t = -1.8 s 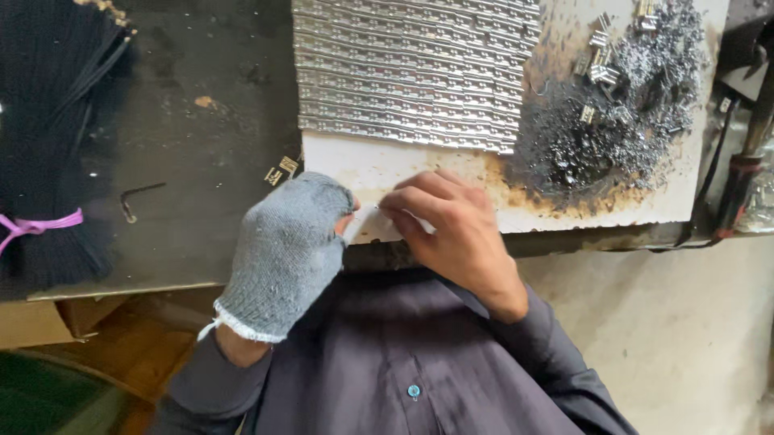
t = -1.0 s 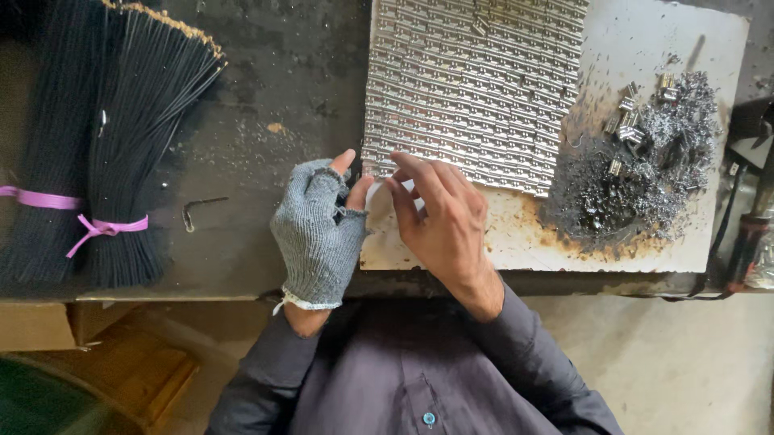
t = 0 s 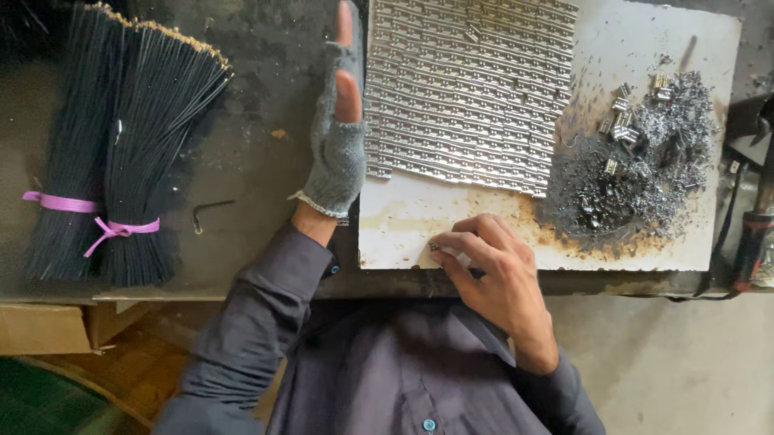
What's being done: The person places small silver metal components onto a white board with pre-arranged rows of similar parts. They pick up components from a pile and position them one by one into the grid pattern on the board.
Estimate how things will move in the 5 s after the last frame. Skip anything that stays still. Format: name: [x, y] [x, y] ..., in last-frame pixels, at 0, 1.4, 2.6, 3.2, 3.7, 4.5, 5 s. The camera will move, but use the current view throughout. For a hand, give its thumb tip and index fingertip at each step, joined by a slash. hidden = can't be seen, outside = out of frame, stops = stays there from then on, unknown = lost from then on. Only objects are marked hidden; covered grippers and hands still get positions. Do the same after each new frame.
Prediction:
small silver metal clip: [435, 247] [425, 208] hidden hidden hidden hidden hidden
small silver metal clip: hidden hidden [339, 190] [348, 186] [412, 213] hidden hidden
small silver metal clip: hidden hidden hidden hidden [438, 217] [432, 184] [429, 183]
left hand: [343, 81]/[339, 4] [372, 220]/[372, 207] [337, 204]/[335, 187] [330, 202]/[333, 187] [409, 221]/[408, 204] [331, 141]/[304, 93] [344, 142]/[339, 76]
right hand: [438, 255]/[438, 241] [438, 226]/[428, 205] [375, 222]/[374, 205] [383, 234]/[378, 224] [443, 229]/[447, 207] [440, 196]/[443, 174] [463, 219]/[468, 205]

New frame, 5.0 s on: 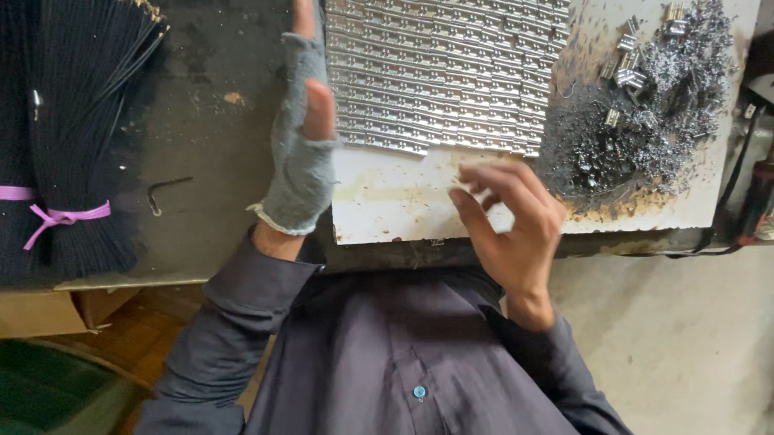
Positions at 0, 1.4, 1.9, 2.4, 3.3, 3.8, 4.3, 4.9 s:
small silver metal clip: hidden [451, 206] [443, 152] stops
left hand: [307, 105]/[297, 21] [428, 202]/[429, 184] [425, 173]/[438, 136] [428, 159]/[429, 136] [447, 163]/[442, 137] [436, 201]/[435, 177] [433, 223]/[431, 209] [505, 217]/[513, 193]
right hand: [454, 188]/[459, 171] [465, 214]/[458, 203] [458, 162]/[460, 146] [453, 154]/[460, 131] outside unknown

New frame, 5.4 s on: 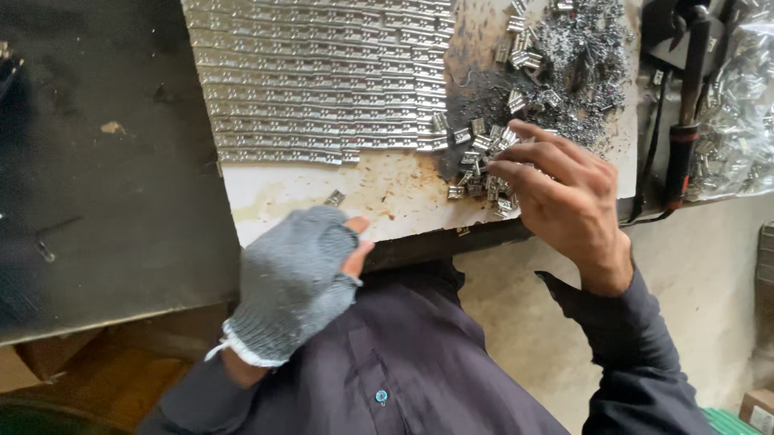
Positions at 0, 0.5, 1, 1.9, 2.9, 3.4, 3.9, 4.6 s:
handful of silver metal clips: [487, 167] [504, 168] stops
small silver metal clip: hidden hidden hidden hidden hidden [329, 200] [254, 189] [254, 185]
left hand: [364, 243]/[364, 216] [338, 229]/[341, 210] [343, 243]/[346, 226] [318, 216]/[307, 183] [312, 221]/[303, 210] [292, 207]/[290, 192] [248, 197]/[224, 179] [257, 206]/[229, 190]
right hand: [509, 165]/[488, 165] [451, 206]/[428, 197] [401, 213]/[390, 195] [414, 204]/[415, 172] [395, 208]/[388, 189] [347, 214]/[329, 209] [290, 194]/[280, 186] [370, 197]/[364, 187]

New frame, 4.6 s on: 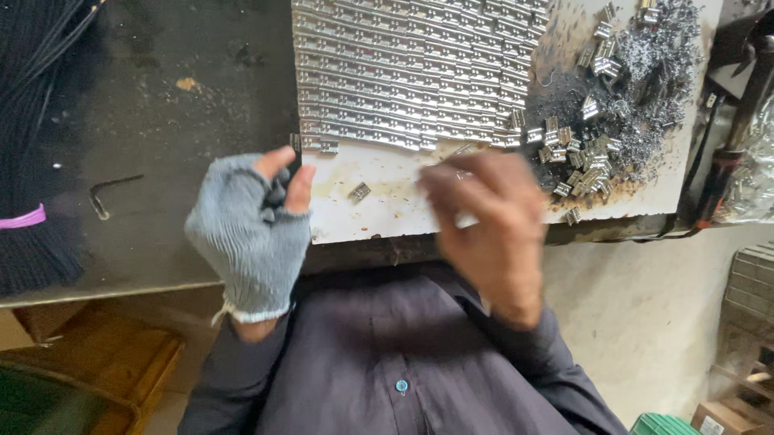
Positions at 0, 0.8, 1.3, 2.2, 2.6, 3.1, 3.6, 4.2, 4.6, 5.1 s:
small silver metal clip: hidden hidden hidden hidden hidden [391, 184] [389, 161] hidden hidden hidden
left hand: [316, 168]/[293, 148] [349, 194]/[359, 169] [348, 184]/[354, 161] [387, 206]/[391, 179] [367, 222]/[370, 206] [377, 202]/[382, 178] [382, 187]/[385, 162] [400, 206]/[405, 189] [396, 222]/[412, 196] [410, 209]/[410, 179]
right hand: [428, 177]/[425, 166] [397, 221]/[390, 212] [389, 187]/[379, 180] [415, 198]/[409, 181] [444, 195]/[425, 181] [416, 193]/[402, 174] [422, 176]/[421, 160] [446, 180]/[444, 171] [450, 200]/[438, 181] [443, 199]/[434, 184]

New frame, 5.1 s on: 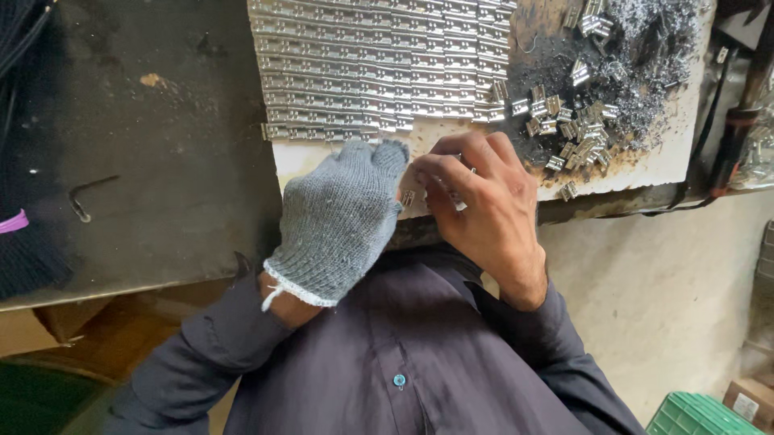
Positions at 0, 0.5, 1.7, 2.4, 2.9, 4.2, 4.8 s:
small silver metal clip: hidden hidden hidden [294, 197] [286, 155] [289, 150] hidden
small silver metal clip: hidden hidden hidden hidden hidden [338, 192] [336, 160]
left hand: [393, 193]/[390, 161] [373, 195]/[385, 174] [391, 209]/[398, 192] [292, 201]/[282, 181] [281, 159]/[250, 133] [328, 191]/[318, 182] [316, 194]/[322, 160]
right hand: [428, 179]/[416, 164] [427, 170]/[421, 158] [443, 186]/[441, 171] [347, 193]/[324, 180] [314, 160]/[309, 136] [387, 196]/[367, 184] [350, 163]/[353, 143]

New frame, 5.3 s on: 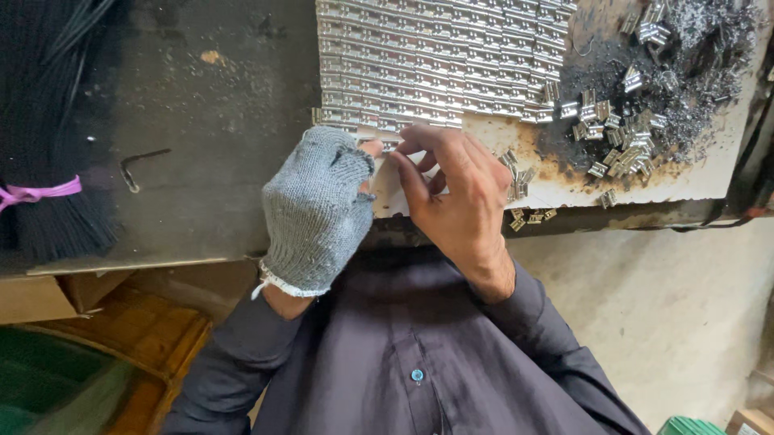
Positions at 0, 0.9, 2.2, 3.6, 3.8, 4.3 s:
small silver metal clip: hidden hidden hidden [464, 194] [453, 183] [441, 181]
left hand: [366, 180]/[376, 141] [369, 149]/[321, 126] [401, 190]/[412, 160] [454, 196]/[454, 183] [445, 184]/[441, 174] [432, 189]/[442, 164]
right hand: [396, 153]/[407, 134] [466, 154]/[476, 139] [445, 179]/[443, 157] [495, 189]/[498, 177] [469, 181]/[467, 167] [475, 182]/[478, 166]

